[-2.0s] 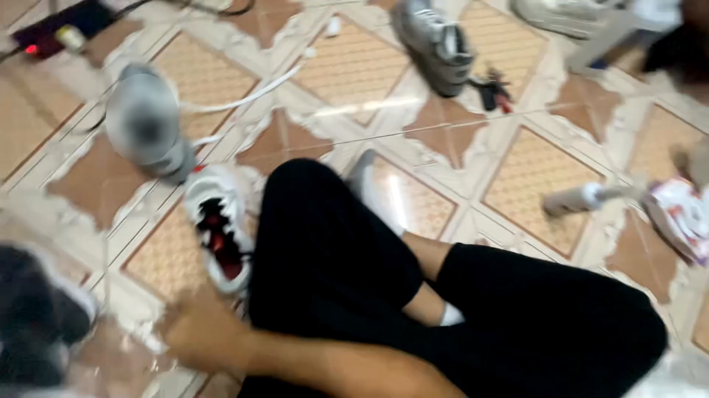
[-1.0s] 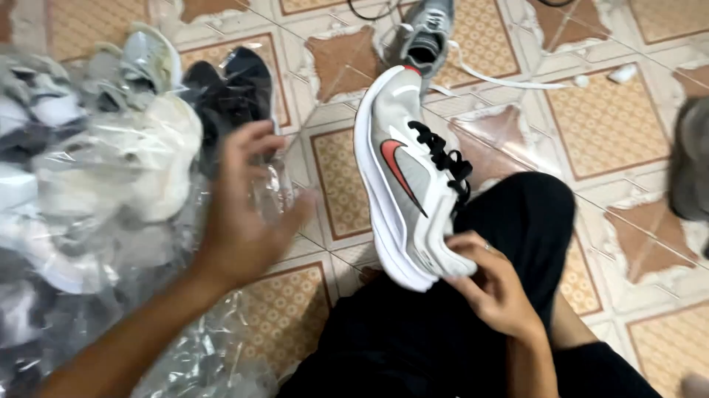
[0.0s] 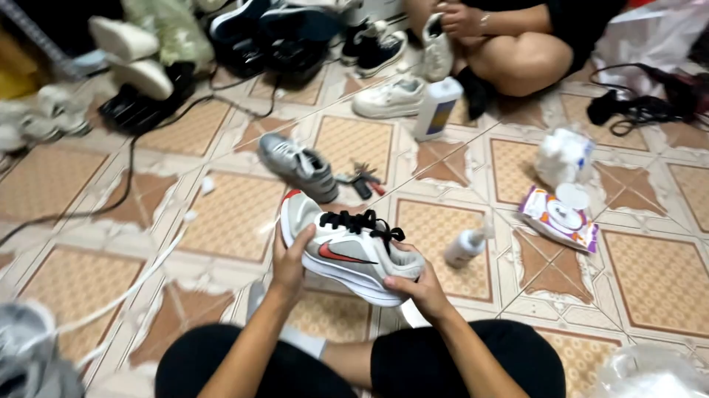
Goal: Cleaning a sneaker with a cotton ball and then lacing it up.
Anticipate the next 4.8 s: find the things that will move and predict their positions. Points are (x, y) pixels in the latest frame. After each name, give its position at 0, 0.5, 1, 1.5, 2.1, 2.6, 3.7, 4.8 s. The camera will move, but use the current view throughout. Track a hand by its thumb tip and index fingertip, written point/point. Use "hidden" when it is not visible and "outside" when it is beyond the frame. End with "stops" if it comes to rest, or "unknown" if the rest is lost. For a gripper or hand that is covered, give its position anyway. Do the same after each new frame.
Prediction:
white and gray Nike sneaker with red sole and black laces: (350, 249) (342, 232) (341, 239) (332, 240) (342, 243) (352, 229) (333, 245) (332, 253)
left hand: (313, 223)/(289, 202) (300, 199)/(293, 201) (280, 197)/(297, 203) (266, 195)/(292, 208) (272, 205)/(282, 205) (323, 223)/(293, 203) (289, 209)/(292, 208) (306, 228)/(292, 209)
right hand: (386, 282)/(392, 244) (369, 275)/(393, 236) (368, 280)/(384, 238) (368, 285)/(383, 245) (374, 272)/(390, 245) (402, 228)/(377, 243) (389, 252)/(364, 260) (387, 254)/(361, 269)

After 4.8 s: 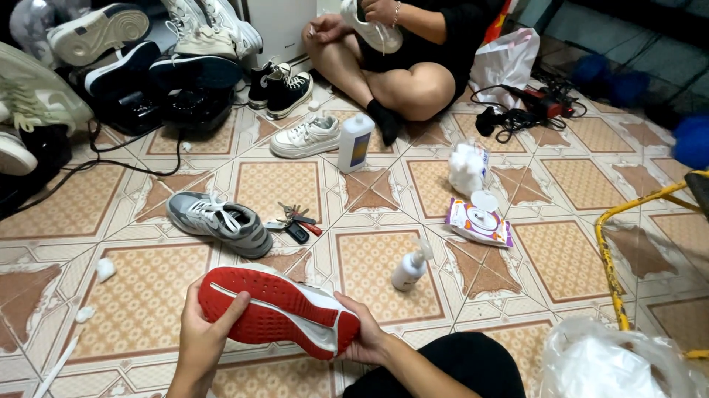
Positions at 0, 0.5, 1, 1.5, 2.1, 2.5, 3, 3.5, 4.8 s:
left hand: (244, 295)/(223, 277) (252, 294)/(216, 277) (254, 300)/(222, 279) (252, 298)/(216, 268) (253, 298)/(212, 273) (255, 298)/(210, 280) (255, 299)/(207, 285) (255, 299)/(206, 290) (252, 300)/(214, 277)

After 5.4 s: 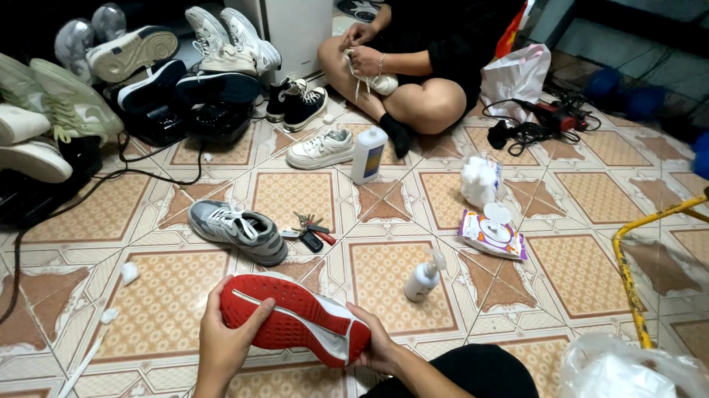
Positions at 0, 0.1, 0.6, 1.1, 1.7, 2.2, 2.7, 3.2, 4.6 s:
white and gray Nike sneaker with red sole and black laces: (295, 318) (294, 319) (293, 328) (290, 334) (293, 335) (294, 323) (296, 326) (294, 322) (292, 302)
left hand: (268, 302)/(234, 279) (268, 302)/(232, 279) (251, 299)/(235, 291) (202, 297)/(227, 321) (211, 303)/(230, 329) (221, 296)/(233, 301) (251, 299)/(246, 311) (256, 294)/(238, 304) (304, 308)/(234, 293)
right hand: (350, 306)/(330, 331) (350, 306)/(328, 331) (347, 306)/(335, 321) (343, 313)/(335, 328) (348, 311)/(342, 323) (350, 310)/(341, 302) (343, 310)/(331, 319) (341, 312)/(345, 314) (341, 322)/(334, 311)

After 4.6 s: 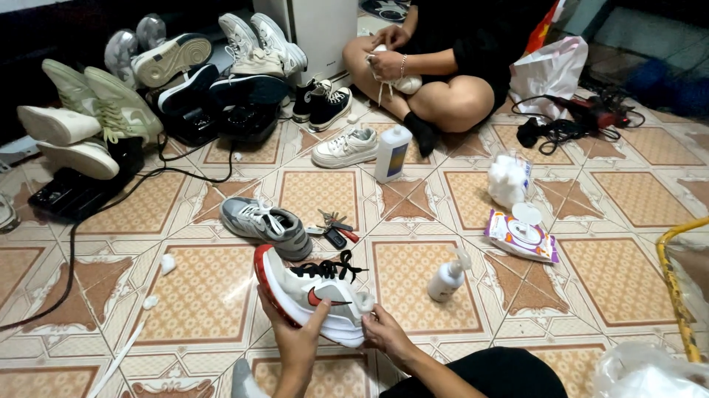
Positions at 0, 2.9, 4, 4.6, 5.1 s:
white and gray Nike sneaker with red sole and black laces: (315, 296) (361, 336) (361, 331) (361, 333) (352, 322)
left hand: (326, 301)/(261, 285) (357, 384)/(339, 329) (369, 360)/(348, 319) (367, 358)/(349, 322) (359, 340)/(336, 312)

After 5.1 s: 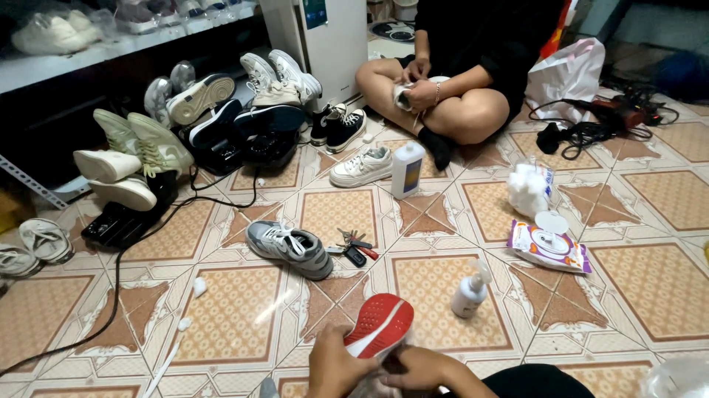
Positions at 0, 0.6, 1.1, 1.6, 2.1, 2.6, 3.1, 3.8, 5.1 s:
white and gray Nike sneaker with red sole and black laces: (372, 343) (380, 340) (381, 338) (381, 339) (380, 342) (391, 339) (395, 334) (397, 335) (404, 329)
left hand: (378, 361)/(355, 332) (379, 350)/(365, 331) (382, 348)/(366, 328) (385, 348)/(364, 324) (383, 345)/(352, 317) (391, 358)/(373, 338) (389, 385)/(372, 349) (382, 387)/(365, 338) (386, 389)/(369, 365)
right hand: (384, 381)/(385, 362) (390, 329)/(378, 323) (388, 334)/(376, 325) (388, 338)/(379, 320) (389, 336)/(379, 313) (410, 312)/(387, 313) (419, 304)/(397, 304) (431, 300)/(410, 296) (444, 296)/(426, 289)

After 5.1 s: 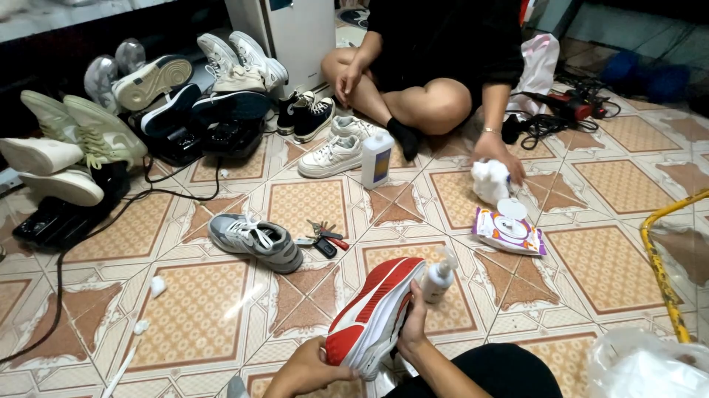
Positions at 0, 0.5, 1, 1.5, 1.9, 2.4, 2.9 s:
white and gray Nike sneaker with red sole and black laces: (374, 316) (368, 320) (365, 322) (358, 331) (358, 332) (350, 335) (326, 349)
left hand: (357, 376)/(341, 354) (358, 365)/(339, 337) (356, 358)/(339, 333) (356, 345)/(341, 336) (357, 341)/(339, 327) (356, 348)/(332, 305) (303, 352)/(277, 320)
right hand: (413, 282)/(395, 276) (399, 288)/(376, 286) (391, 292)/(371, 291) (373, 305)/(357, 294) (375, 303)/(357, 296) (356, 340)/(354, 295) outside

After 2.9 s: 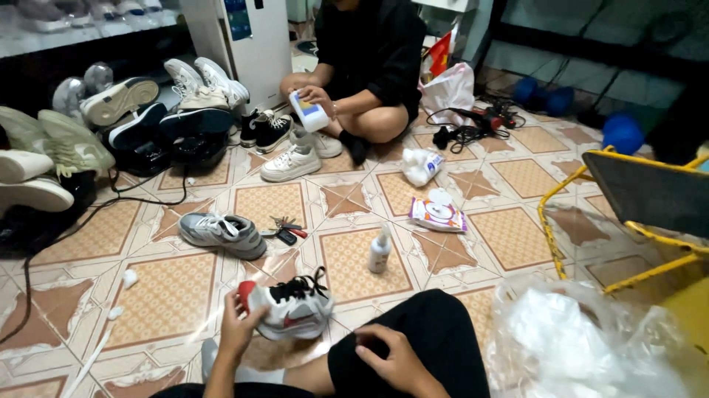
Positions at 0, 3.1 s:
white and gray Nike sneaker with red sole and black laces: (288, 308) (263, 326)
left hand: (268, 310)/(245, 289) (266, 316)/(257, 300)
right hand: (357, 349)/(354, 333) (447, 374)/(463, 331)

